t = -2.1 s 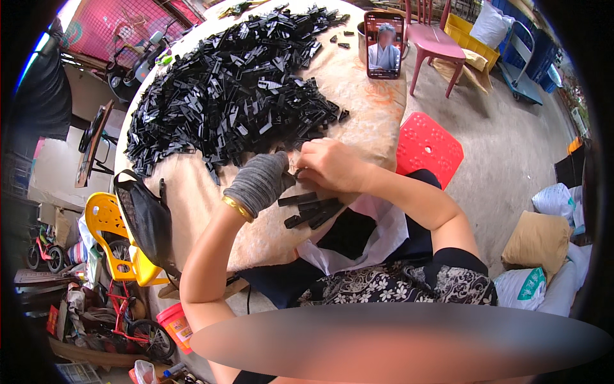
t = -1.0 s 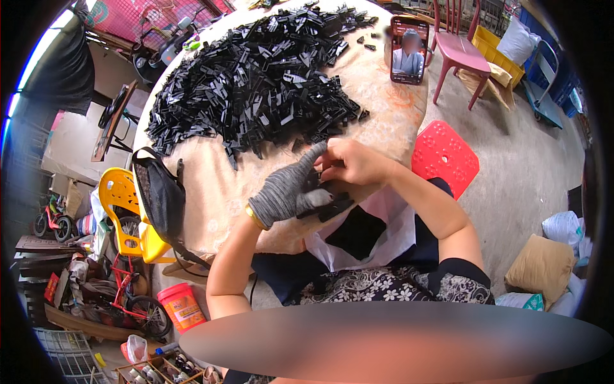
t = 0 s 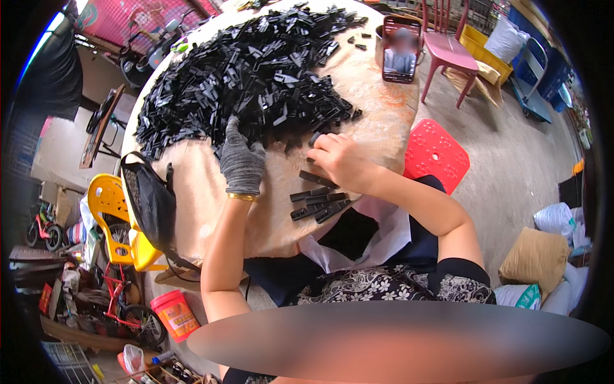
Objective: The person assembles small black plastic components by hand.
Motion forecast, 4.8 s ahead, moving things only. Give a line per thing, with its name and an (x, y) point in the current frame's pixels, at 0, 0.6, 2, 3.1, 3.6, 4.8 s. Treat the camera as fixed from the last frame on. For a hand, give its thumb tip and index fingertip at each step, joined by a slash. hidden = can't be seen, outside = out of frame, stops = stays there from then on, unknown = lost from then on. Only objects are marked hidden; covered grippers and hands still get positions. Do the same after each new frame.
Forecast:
small black plastic insert: (315, 139) (308, 161) (315, 163) (312, 161) (311, 163) hidden
left hand: (252, 143)/(235, 120) (297, 164)/(296, 149) (294, 172)/(296, 159) (310, 172)/(303, 159) (310, 174)/(304, 158) (318, 124)/(314, 113)
right hand: (318, 164)/(313, 156) (315, 169)/(310, 158) (324, 164)/(320, 157) (321, 168)/(319, 159) (318, 166)/(315, 158) (344, 148)/(338, 139)

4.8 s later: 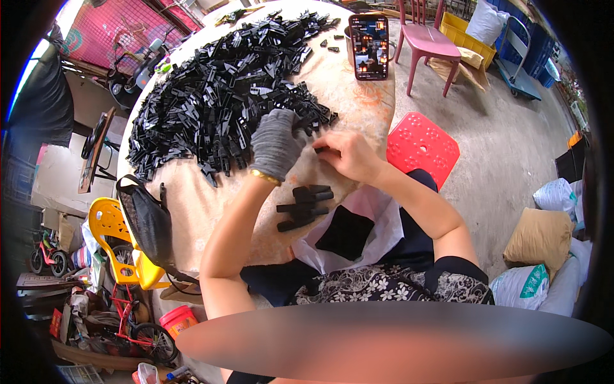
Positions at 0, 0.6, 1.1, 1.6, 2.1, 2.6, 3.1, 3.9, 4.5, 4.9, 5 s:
small black plastic insert: (321, 150) (319, 161) (319, 162) (320, 162) (320, 163) (314, 172) (309, 191) hidden hidden hidden hidden
long black plastic clip body: hidden (305, 167) (312, 165) (315, 166) (315, 167) (306, 173) (297, 193) (299, 186) stops
small black plastic insert: hidden hidden hidden hidden hidden hidden hidden (317, 173) (311, 162) stops
long black plastic clip body: hidden hidden hidden hidden hidden hidden hidden (274, 157) (299, 165) stops
left hand: (299, 131)/(294, 121) (293, 174)/(293, 164) (307, 171)/(303, 165) (312, 170)/(303, 160) (309, 172)/(304, 158) (306, 177)/(308, 140) (277, 157)/(269, 148) (269, 148)/(266, 142) (290, 171)/(288, 160) (293, 174)/(291, 160) (294, 174)/(291, 160)
right hand: (325, 152)/(318, 143) (327, 163)/(324, 155) (327, 165)/(323, 157) (326, 168)/(326, 160) (327, 166)/(323, 158) (317, 181)/(313, 165) (319, 188)/(320, 181) (324, 172)/(321, 169) (321, 160)/(318, 159) stops

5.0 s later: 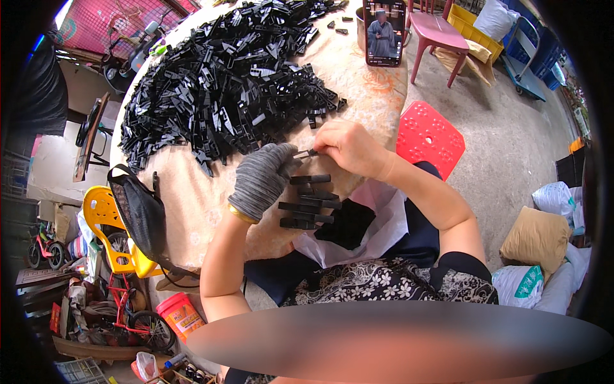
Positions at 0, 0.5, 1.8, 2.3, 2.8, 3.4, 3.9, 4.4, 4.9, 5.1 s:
small black plastic insert: (313, 153) (316, 149) (315, 158) (311, 178) stops
long black plastic clip body: (300, 155) (307, 154) (308, 160) (293, 185) stops
long black plastic clip body: hidden hidden hidden hidden hidden hidden hidden (256, 136) (300, 147) (301, 152)
left hand: (294, 164)/(292, 149) (304, 158)/(297, 149) (318, 174)/(311, 123) (254, 110)/(235, 101) (257, 115)/(245, 110) (252, 121)/(240, 126) (257, 118)/(252, 118) (236, 114)/(243, 107) (294, 158)/(296, 141) (297, 164)/(293, 149)
right hand: (324, 150)/(321, 149) (321, 151)/(312, 142) (316, 165)/(311, 152) (305, 141)/(306, 132) (314, 150)/(308, 143) (316, 152)/(315, 142) (313, 153)/(315, 146) (315, 150)/(316, 143) (324, 152)/(322, 143) (326, 150)/(322, 142)

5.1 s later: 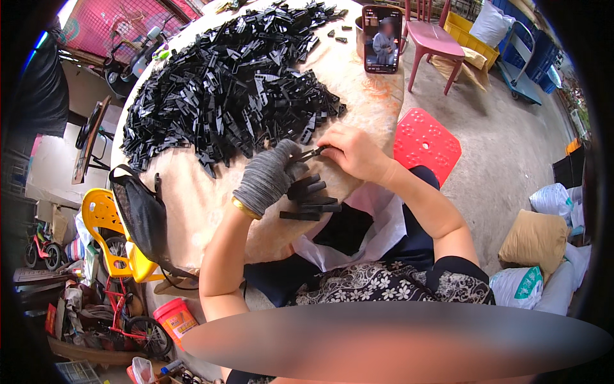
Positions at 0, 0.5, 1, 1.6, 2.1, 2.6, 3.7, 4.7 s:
small black plastic insert: (319, 151) (317, 154) (314, 154) (310, 152) (315, 155) (314, 170) (302, 166) hidden
long black plastic clip body: (302, 156) (304, 159) (304, 157) (305, 155) (305, 153) (302, 175) (286, 171) hidden
left hand: (299, 167)/(295, 152) (301, 168)/(299, 155) (305, 163)/(300, 152) (311, 158)/(303, 149) (309, 166)/(308, 146) (301, 156)/(291, 125) (245, 167)/(247, 155) (298, 169)/(285, 170)
right hand: (326, 153)/(323, 145) (324, 156)/(322, 149) (322, 155)/(319, 149) (317, 158)/(317, 149) (323, 160)/(320, 151) (328, 174)/(329, 165) (323, 128)/(323, 119) (326, 131)/(327, 123)

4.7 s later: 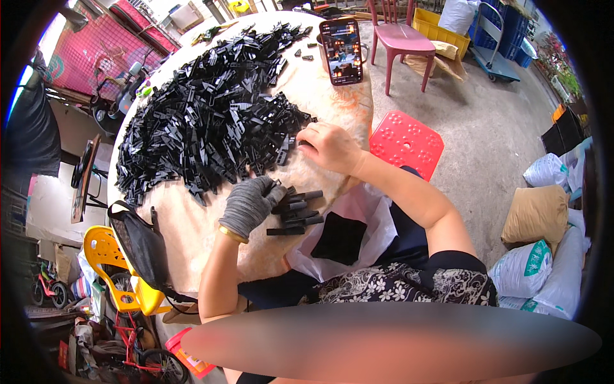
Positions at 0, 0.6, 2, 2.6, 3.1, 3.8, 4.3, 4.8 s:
small black plastic insert: (303, 143) (303, 161) (279, 170) (294, 171) (290, 175) (294, 172) (288, 170) (304, 189)
long black plastic clip body: (273, 185) (265, 183) (268, 177) (281, 177) (281, 177) (289, 176) (280, 171) (286, 189)
left hand: (281, 188)/(270, 191) (271, 192)/(268, 174) (274, 184)/(272, 172) (275, 186)/(271, 176) (278, 182)/(273, 172) (286, 177)/(280, 169) (289, 178)/(284, 144) (273, 168)/(267, 155)
right hand: (302, 148)/(302, 141) (309, 162)/(301, 154) (285, 171)/(282, 166) (300, 173)/(294, 165) (298, 174)/(293, 168) (300, 176)/(302, 169) (293, 175)/(287, 164) (296, 173)/(294, 167)

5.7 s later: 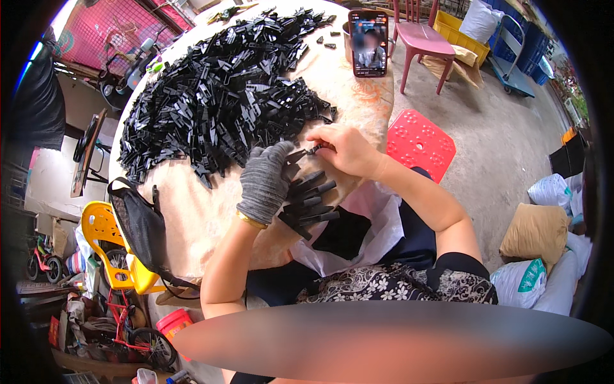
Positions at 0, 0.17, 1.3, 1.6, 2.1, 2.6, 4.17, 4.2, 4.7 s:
small black plastic insert: (316, 149) (314, 153) (311, 157) (312, 156) (301, 160) (301, 188) hidden hidden hidden
long black plastic clip body: (296, 156) (300, 159) (305, 161) (306, 162) (294, 160) (290, 192) (300, 188) stops
small black plastic insert: hidden hidden hidden hidden hidden hidden (308, 145) (306, 151) (292, 169)
left hand: (291, 167)/(288, 150) (296, 171)/(289, 156) (302, 165)/(294, 156) (307, 166)/(296, 156) (298, 175)/(303, 136) (247, 145)/(242, 133) (249, 144)/(234, 119) (247, 142)/(233, 118) (283, 157)/(286, 143)
right hand: (319, 153)/(313, 144) (319, 156)/(311, 146) (316, 161)/(314, 151) (317, 161)/(319, 155) (304, 164)/(302, 155) (308, 191)/(306, 181) (308, 153)/(308, 144) (307, 156)/(306, 146) (301, 176)/(299, 166)

